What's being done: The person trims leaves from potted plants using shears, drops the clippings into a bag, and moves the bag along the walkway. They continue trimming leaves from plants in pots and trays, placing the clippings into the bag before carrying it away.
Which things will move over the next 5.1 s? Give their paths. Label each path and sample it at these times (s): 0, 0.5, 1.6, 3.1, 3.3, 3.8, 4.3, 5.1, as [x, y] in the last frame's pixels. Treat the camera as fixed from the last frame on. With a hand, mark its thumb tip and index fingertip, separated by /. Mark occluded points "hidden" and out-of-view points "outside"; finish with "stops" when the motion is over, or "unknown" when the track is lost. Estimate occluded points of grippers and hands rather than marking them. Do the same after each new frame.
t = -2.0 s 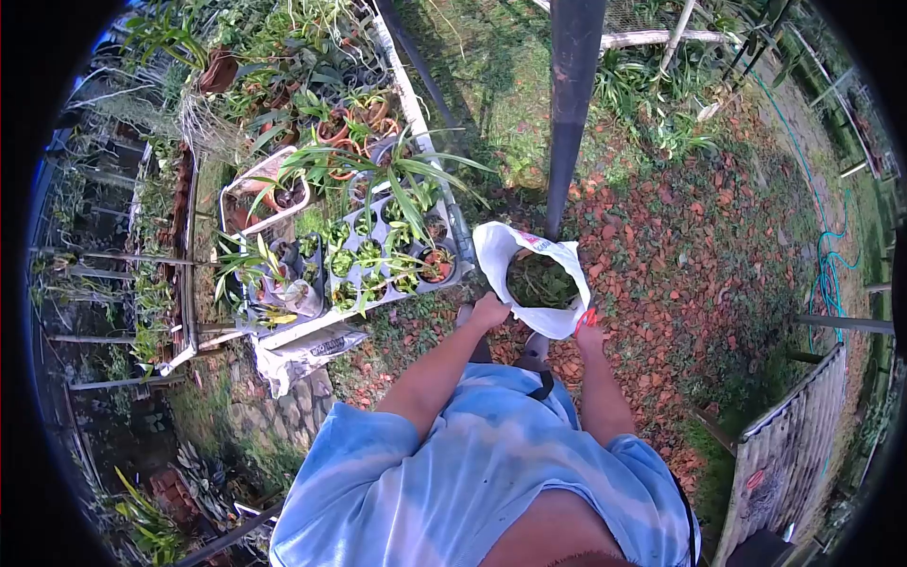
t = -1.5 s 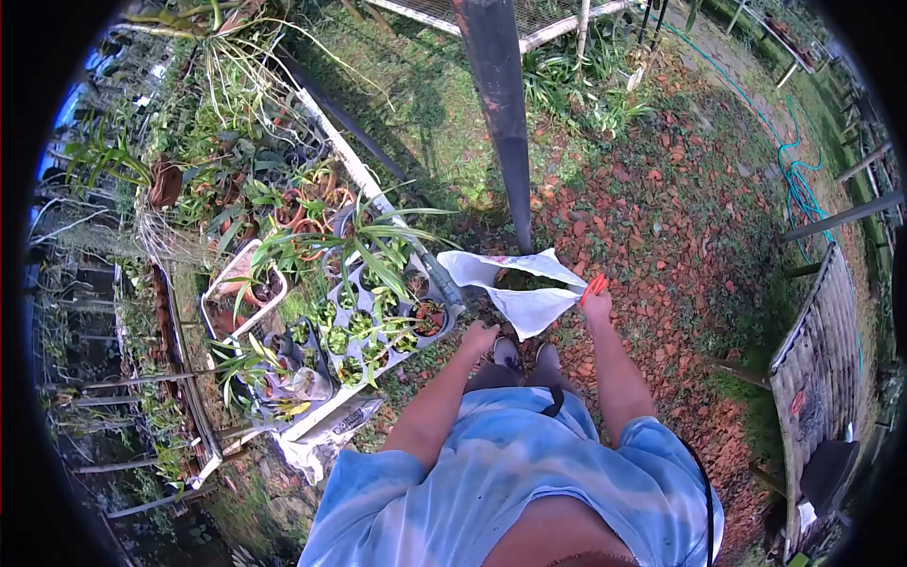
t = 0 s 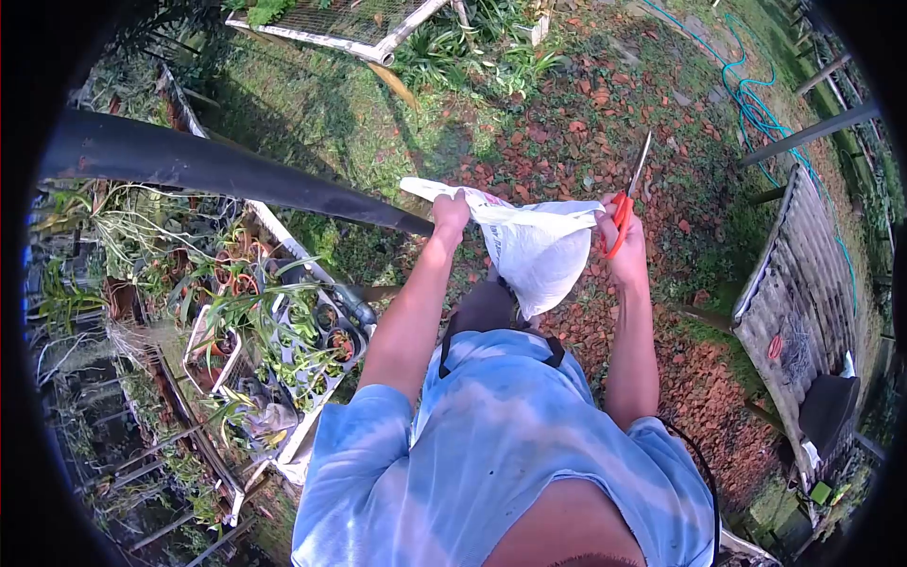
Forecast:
white plastic bag: [531, 248] [523, 157] [521, 108] [534, 109] stops
orange-handled scissors: [625, 207] [618, 114] [563, 85] [454, 92] [422, 94] [374, 93] [346, 93] [320, 86]
left hand: [461, 189]/[460, 199] [463, 120]/[464, 136] [482, 108]/[480, 113] [429, 128]/[431, 133] [406, 135]/[408, 140] [383, 143]/[388, 149] [359, 149]/[365, 155] [295, 123]/[299, 128]
right hand: [597, 215]/[599, 225] [597, 119]/[598, 119] [555, 90]/[557, 94] [453, 106]/[452, 101] [419, 106]/[417, 104] [372, 104]/[373, 100] [343, 102]/[345, 100] [319, 90]/[324, 88]

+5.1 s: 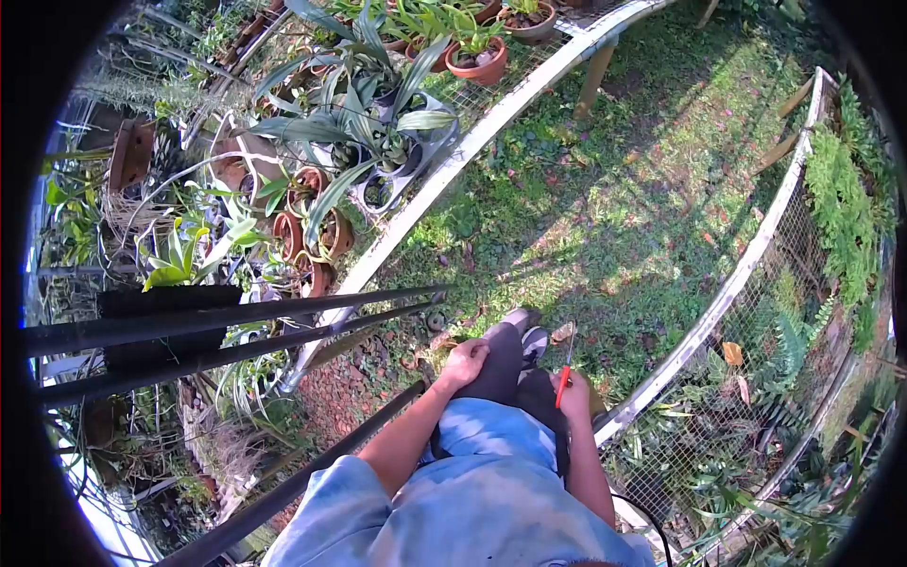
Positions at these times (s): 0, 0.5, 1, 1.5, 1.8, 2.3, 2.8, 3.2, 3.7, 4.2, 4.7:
orange-handled scissors: [565, 371] [585, 334] [602, 211] [610, 129] [613, 87] [593, 68] [556, 55] [547, 52] [537, 53] [527, 46] [511, 25]
left hand: [486, 349]/[485, 343] [509, 299]/[507, 294] [502, 241]/[499, 241] [521, 178]/[516, 181] [551, 133]/[547, 135] [487, 37]/[464, 33] [460, 26]/[435, 26] [458, 28]/[437, 25] [465, 31]/[440, 23] [475, 40]/[466, 45] [452, 38]/[437, 34]
right hand: [552, 375]/[559, 377] [570, 339]/[574, 341] [591, 226]/[601, 231] [599, 136]/[603, 138] [606, 100]/[604, 97] [586, 82]/[581, 77] [545, 68]/[546, 66] [538, 66]/[537, 64] [526, 67]/[528, 63] [519, 60]/[516, 54] [498, 39]/[503, 37]

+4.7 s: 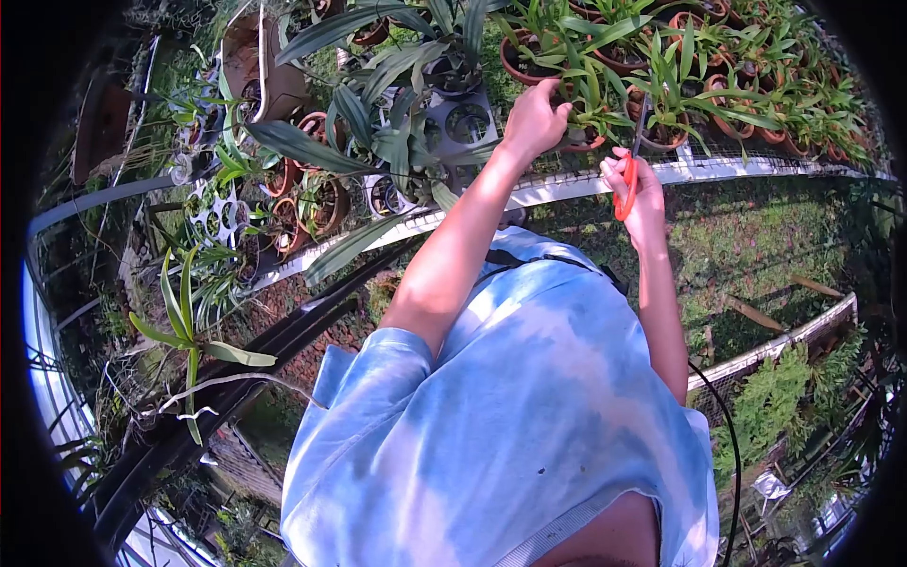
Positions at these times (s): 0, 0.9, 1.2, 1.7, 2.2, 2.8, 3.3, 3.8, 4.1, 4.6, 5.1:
orange-handled scissors: [632, 166] [631, 164] [638, 170] [650, 167] [644, 169] [610, 124] [628, 123] [664, 139] [684, 139] [690, 162] [692, 169]
left hand: [564, 106]/[553, 81] [551, 66]/[556, 62] [560, 79]/[566, 81] [528, 70]/[516, 63] [522, 64]/[514, 65] [515, 69]/[510, 71] [513, 63]/[516, 77] [542, 65]/[546, 59] [601, 44]/[621, 51] [678, 84]/[668, 80] [672, 96]/[664, 83]
right hand: [605, 171]/[613, 169] [606, 164]/[610, 160] [617, 170]/[621, 163] [629, 171]/[635, 169] [622, 171]/[629, 169] [593, 130]/[599, 128] [608, 127]/[615, 127] [644, 140]/[648, 139] [665, 139]/[667, 137] [668, 160]/[670, 158] [671, 166]/[673, 166]

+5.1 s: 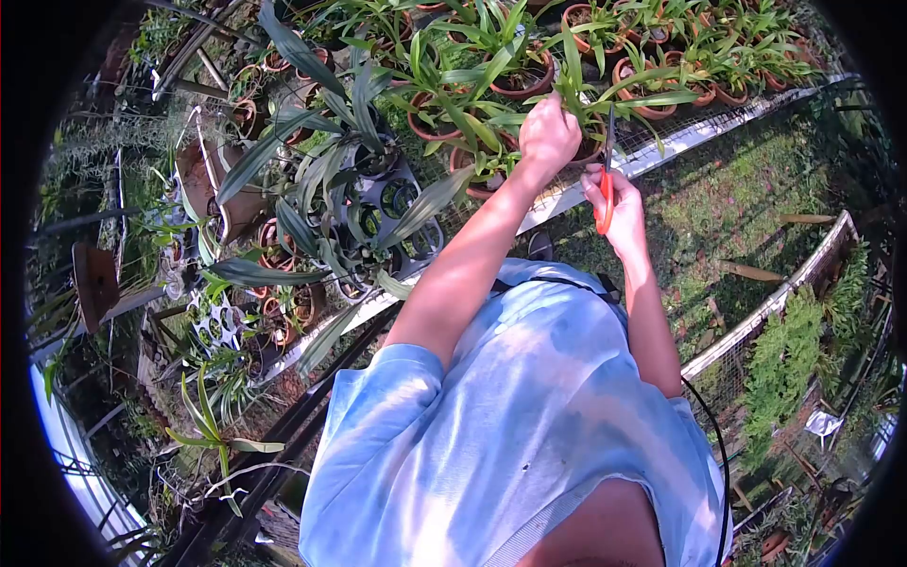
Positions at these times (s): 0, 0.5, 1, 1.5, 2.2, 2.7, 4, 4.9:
orange-handled scissors: [607, 179] [605, 170] [601, 161] [586, 168] [629, 192] [666, 169] [654, 146] [639, 156]
left hand: [565, 112]/[557, 99] [492, 87]/[484, 74] [446, 99]/[444, 86] [468, 106]/[464, 108] [594, 177]/[590, 168] [634, 96]/[607, 79] [627, 80]/[623, 81] [628, 152]/[621, 149]
right hand: [584, 185]/[587, 183] [585, 175]/[588, 172] [582, 166]/[583, 162] [565, 171]/[565, 169] [611, 181]/[618, 181] [655, 171]/[660, 171] [645, 152]/[646, 155] [630, 156]/[626, 157]

